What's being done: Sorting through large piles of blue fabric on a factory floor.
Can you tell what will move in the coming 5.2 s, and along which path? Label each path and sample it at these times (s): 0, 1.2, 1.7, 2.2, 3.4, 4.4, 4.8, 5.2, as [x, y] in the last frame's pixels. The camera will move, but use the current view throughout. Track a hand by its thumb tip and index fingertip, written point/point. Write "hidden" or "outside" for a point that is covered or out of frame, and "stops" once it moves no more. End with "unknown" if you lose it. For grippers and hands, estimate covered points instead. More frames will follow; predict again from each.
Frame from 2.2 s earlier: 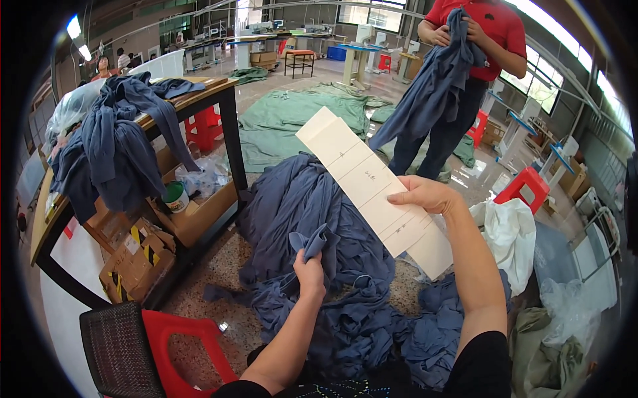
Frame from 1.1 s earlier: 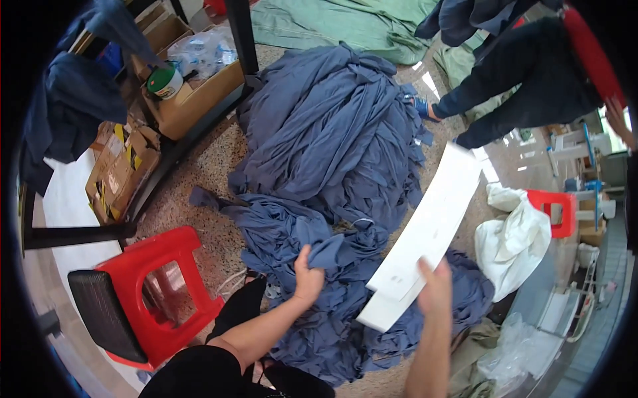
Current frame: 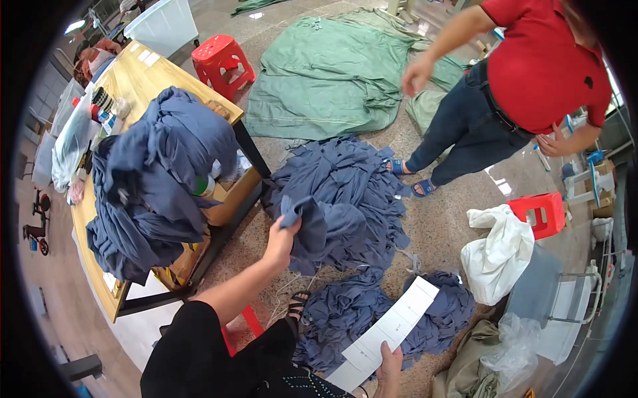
short white pattern card: [386, 331] [321, 245] [173, 166] [120, 152] [107, 112] hidden hidden hidden
long white pattern card: [385, 337] [330, 251] [227, 175] [195, 123] [250, 106] [237, 118] [149, 157] [112, 160]
left hand: [299, 215]/[300, 211] [296, 269]/[302, 267] [180, 211]/[184, 207] [131, 177]/[132, 172] [110, 126]/[111, 125] [106, 89]/[100, 86] [146, 178]/[149, 182] [102, 146]/[94, 140]
right hand: [383, 343]/[387, 335] [324, 271]/[323, 257] [283, 264]/[280, 256] [270, 159]/[266, 157] [281, 142]/[293, 144] [248, 148]/[262, 146] [174, 195]/[176, 188] [261, 311]/[268, 306]

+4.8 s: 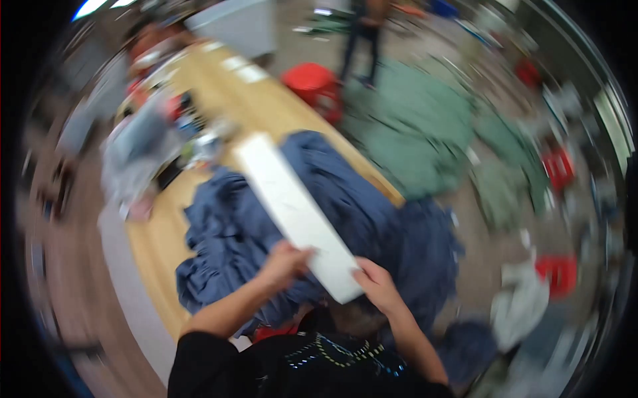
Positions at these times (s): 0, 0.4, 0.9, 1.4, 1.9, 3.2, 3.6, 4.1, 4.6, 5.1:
long white pattern card: [297, 217] [237, 206] [229, 200] [229, 200] [229, 200] hidden hidden hidden hidden hidden
small bunch of blue fabric: hidden hidden hidden hidden hidden [440, 307] [431, 316] [427, 322] [429, 319] [440, 329]
left hand: [307, 247]/[307, 250] [224, 186]/[205, 171] unknown
right hand: [356, 275]/[350, 265] [385, 353]/[387, 348] [387, 386]/[386, 383] [383, 397]/[381, 395] outside [406, 355]/[408, 355] [418, 339]/[420, 337] [421, 320]/[428, 319] [439, 346]/[441, 344] [463, 346]/[464, 345]

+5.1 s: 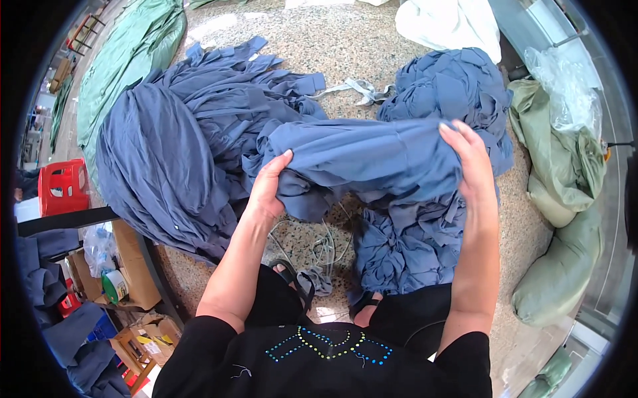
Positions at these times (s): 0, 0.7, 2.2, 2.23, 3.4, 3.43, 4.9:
small bunch of blue fabric: [344, 161] [302, 166] [311, 166] [308, 167] [340, 176] [352, 173] [38, 128]
large bunch of blue fabric: hidden hidden hidden hidden [516, 243] [531, 236] hidden
left hand: [291, 152]/[301, 153] [258, 157]/[273, 156] [262, 155]/[264, 142] [256, 157]/[259, 145] [301, 149]/[307, 141] [313, 146]/[319, 137] unknown
right hand: [444, 127]/[441, 123] [351, 176]/[349, 177] [481, 248]/[489, 248] [475, 255]/[481, 255] [551, 211]/[550, 201] [565, 202]/[564, 191] [406, 159]/[400, 155]

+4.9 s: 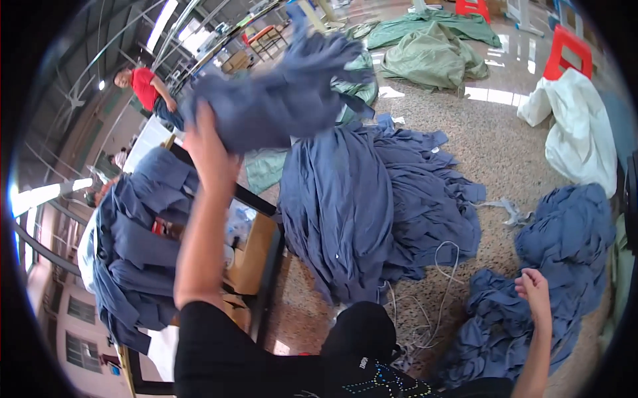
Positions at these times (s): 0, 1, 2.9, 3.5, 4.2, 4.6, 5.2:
large bunch of blue fabric: hidden [518, 338] [504, 242] [539, 294] [497, 309] [529, 297] [470, 250]
left hand: [205, 110]/[207, 103] [490, 302]/[494, 280] [476, 154]/[479, 134] [537, 320]/[544, 302] [480, 224]/[484, 227] [533, 217]/[537, 208] [397, 134]/[405, 136]
right hand: [524, 274]/[520, 271] [499, 297]/[509, 274] [545, 366]/[555, 353] [563, 302]/[567, 281] outside unknown

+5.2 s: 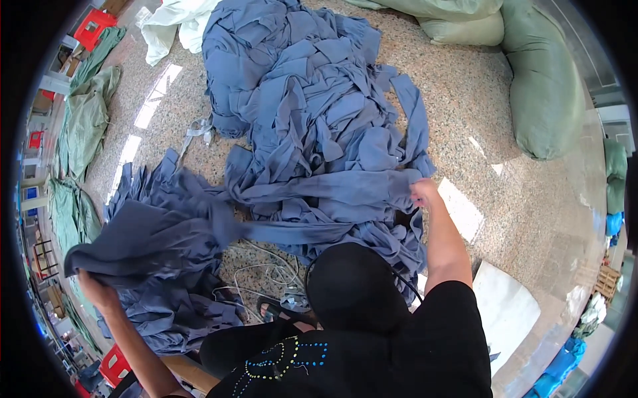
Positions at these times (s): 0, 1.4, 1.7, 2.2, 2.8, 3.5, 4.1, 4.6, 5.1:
large bunch of blue fabric: [169, 234] [149, 229] [161, 239] [198, 180] [208, 202] [204, 208] [148, 224] [166, 226] [168, 234]
crumpled blue fabric scrap: hidden hidden hidden [393, 263] [393, 263] [393, 263] [403, 271] [412, 172] [241, 116]
left hand: [80, 265]/[84, 254] [65, 262]/[61, 259] [109, 255]/[112, 246] [158, 183]/[158, 153] [123, 220]/[132, 206] [171, 233]/[151, 193] [78, 248]/[83, 241] [99, 248]/[103, 243] [136, 280]/[128, 272]
right hand: [407, 182]/[415, 183] [427, 231]/[450, 218] [422, 182]/[416, 180] [113, 103]/[117, 111] [362, 196]/[366, 195] [267, 157]/[257, 149] [392, 278]/[405, 261] [434, 137]/[427, 134] [275, 86]/[282, 75]

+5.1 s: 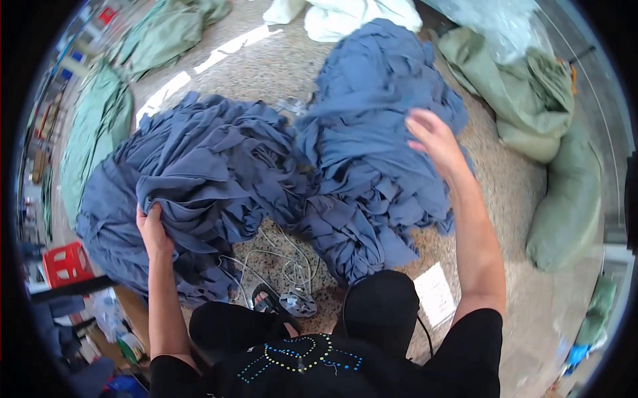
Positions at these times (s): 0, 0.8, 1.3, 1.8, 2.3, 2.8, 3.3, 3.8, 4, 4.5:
large bunch of blue fabric: [219, 179] [239, 165] [247, 161] [249, 159] [241, 161] [283, 160] [267, 94] [85, 209] [164, 186] [164, 186]
clump of blue fabric scraps: [374, 179] [389, 171] [387, 159] [394, 166] [375, 153] hidden hidden hidden hidden hidden
left hand: [156, 202]/[152, 189] [205, 200]/[200, 188] [232, 187]/[227, 175] [231, 186]/[226, 175] [230, 187]/[227, 177] [286, 225]/[273, 181] [98, 52]/[102, 43] unknown
right hand: [409, 121]/[410, 114] [452, 134]/[436, 137] [355, 212]/[336, 198] [459, 151]/[456, 143] [394, 169]/[380, 153] [278, 181]/[274, 178] [324, 143]/[313, 130] [394, 126]/[391, 124] [411, 158]/[410, 153] [352, 182]/[349, 174]

